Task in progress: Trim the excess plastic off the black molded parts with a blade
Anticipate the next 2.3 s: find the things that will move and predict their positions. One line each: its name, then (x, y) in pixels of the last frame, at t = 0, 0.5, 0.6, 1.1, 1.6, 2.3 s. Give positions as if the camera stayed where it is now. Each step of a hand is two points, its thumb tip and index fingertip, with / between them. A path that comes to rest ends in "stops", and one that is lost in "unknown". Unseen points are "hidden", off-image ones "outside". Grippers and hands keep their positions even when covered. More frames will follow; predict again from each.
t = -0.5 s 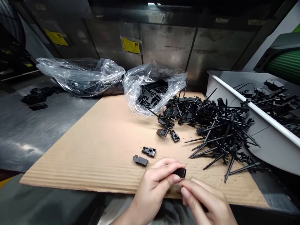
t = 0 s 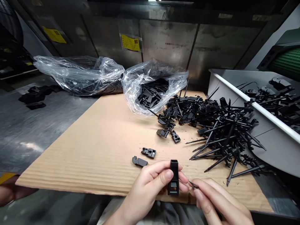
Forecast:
black molded plastic clip: (174, 178) (180, 179) (181, 179) (183, 179) stops
left hand: (174, 170)/(183, 170) (181, 183)/(190, 172) (181, 183)/(191, 172) (181, 184)/(192, 172) (183, 183)/(194, 174) (182, 181)/(193, 174)

